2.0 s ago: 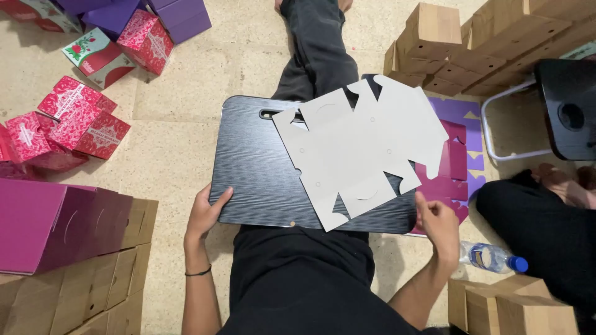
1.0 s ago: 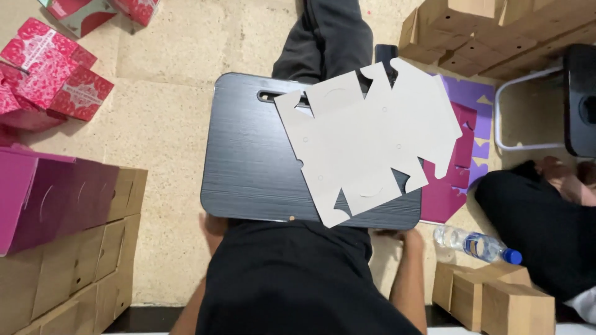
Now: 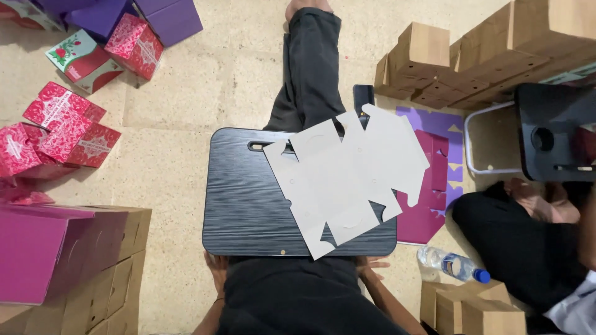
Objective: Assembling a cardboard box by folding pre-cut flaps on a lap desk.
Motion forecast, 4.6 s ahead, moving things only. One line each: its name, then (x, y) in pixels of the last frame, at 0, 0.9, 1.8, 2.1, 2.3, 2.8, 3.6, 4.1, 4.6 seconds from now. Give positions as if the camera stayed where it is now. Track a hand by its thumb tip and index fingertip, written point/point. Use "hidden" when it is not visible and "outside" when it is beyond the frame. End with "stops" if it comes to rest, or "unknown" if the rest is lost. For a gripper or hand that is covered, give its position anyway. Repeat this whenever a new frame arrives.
magenta and white die-cut box blank: (345, 179) (345, 179) (345, 179) (345, 179) (345, 179) (310, 187) (269, 200) (273, 202) (287, 208)
black lap desk: (301, 193) (301, 193) (305, 206) (300, 210) (294, 209) (292, 202) (296, 196) stops
left hand: (238, 267)/(230, 248) (188, 232)/(192, 226) (231, 207)/(214, 193) (226, 208)/(212, 201) (223, 203)/(207, 198) (213, 190)/(210, 192) (216, 206)/(196, 180) (205, 215)/(194, 197) (226, 220)/(216, 206)
right hand: (336, 264)/(354, 254) (373, 257)/(377, 258) (388, 208)/(399, 208) (386, 212)/(399, 213) (366, 218)/(402, 207) (347, 215)/(402, 182) (332, 226)/(345, 219) (350, 221)/(355, 207) (361, 227)/(380, 205)

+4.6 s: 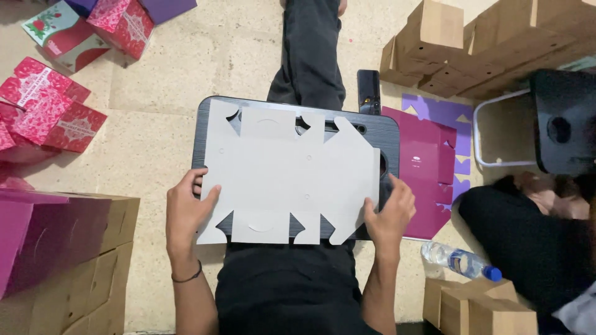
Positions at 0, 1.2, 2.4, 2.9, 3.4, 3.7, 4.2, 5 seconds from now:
magenta and white die-cut box blank: (287, 175) (293, 167) (316, 184) (322, 179) (324, 180) (326, 181) (294, 184) (288, 186)
left hand: (217, 188)/(206, 173) (280, 128)/(270, 93) (268, 203)/(266, 174) (266, 155)/(274, 132) (268, 184)/(247, 148) (298, 239)/(260, 184) (214, 207)/(221, 186) (296, 207)/(289, 175)
right hand: (368, 202)/(390, 176) (302, 187)/(310, 159) (331, 189)/(349, 167) (271, 204)/(273, 174) (272, 204)/(275, 173) (289, 196)/(292, 169) (329, 207)/(336, 179) (351, 186)/(337, 170)

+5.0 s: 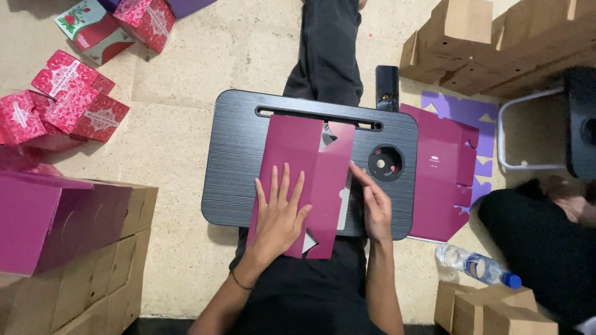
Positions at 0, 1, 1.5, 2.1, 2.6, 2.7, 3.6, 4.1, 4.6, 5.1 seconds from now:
magenta and white die-cut box blank: (304, 184) (311, 179) (314, 180) (313, 181) (314, 182) (312, 183) (318, 180) (306, 174) (324, 179) (331, 178)
left hand: (310, 205)/(304, 173) (281, 139)/(280, 108) (283, 166)/(259, 120) (275, 220)/(255, 161) (307, 212)/(284, 169) (307, 212)/(285, 170) (309, 235)/(297, 172) (240, 209)/(224, 172) (263, 199)/(266, 175) (301, 213)/(297, 178)
right hand: (367, 186)/(353, 169) (298, 193)/(306, 163) (301, 193)/(308, 164) (301, 194)/(309, 165) (342, 198)/(359, 173) (348, 198)/(364, 175) (360, 194)/(364, 185) (397, 194)/(400, 186) (413, 195)/(418, 186) (464, 218)/(414, 182)

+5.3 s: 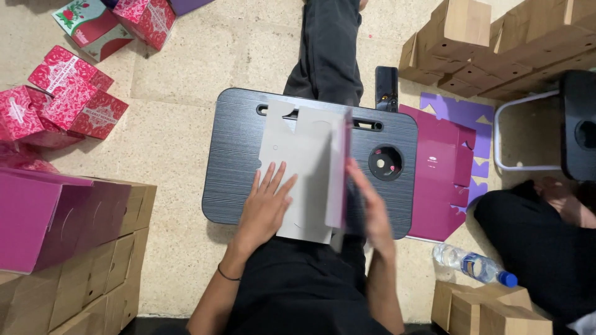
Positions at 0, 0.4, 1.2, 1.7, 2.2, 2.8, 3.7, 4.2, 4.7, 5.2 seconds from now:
magenta and white die-cut box blank: (307, 173) (300, 173) (301, 171) (268, 170) (297, 176) (283, 175) stops
left hand: (290, 196)/(297, 174) (276, 177)/(254, 152) (280, 181)/(254, 149) (234, 172)/(228, 154) (292, 181)/(284, 169) (293, 178)/(281, 164) (306, 183)/(308, 159) stops
right hand: (380, 205)/(353, 166) (300, 206)/(309, 170) (338, 166)/(360, 139) (292, 202)/(305, 172) (352, 192)/(357, 165) (333, 188)/(339, 165) (330, 145)/(343, 114) (334, 166)/(360, 126) (330, 195)/(353, 156) (326, 218)/(338, 183)

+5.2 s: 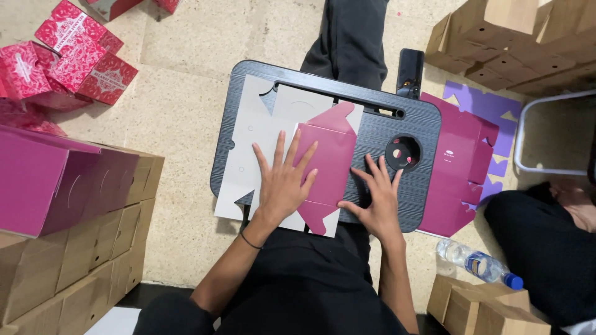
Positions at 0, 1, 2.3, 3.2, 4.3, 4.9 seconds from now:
right hand: (335, 205)/(352, 170) (363, 134)/(366, 136) (360, 138)/(365, 139) (357, 142)/(363, 143) (353, 160)/(360, 162) (349, 172)/(357, 175)

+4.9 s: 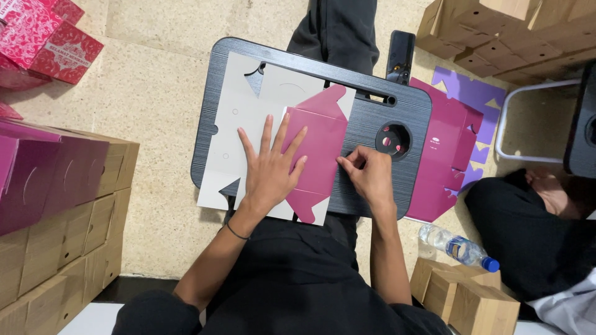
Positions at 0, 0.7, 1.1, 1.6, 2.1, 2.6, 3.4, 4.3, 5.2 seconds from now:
magenta and white die-cut box blank: (277, 140) (278, 141) (278, 140) (278, 140) (281, 141) (283, 143) (282, 134) (254, 115) (257, 118)
right hand: (338, 161)/(345, 164) (333, 175)/(341, 181) (332, 185)/(339, 189) (330, 197)/(338, 200) (345, 180)/(342, 172) (344, 179)/(338, 169) (355, 181)/(352, 158) (314, 189)/(316, 182) (302, 168)/(354, 139)

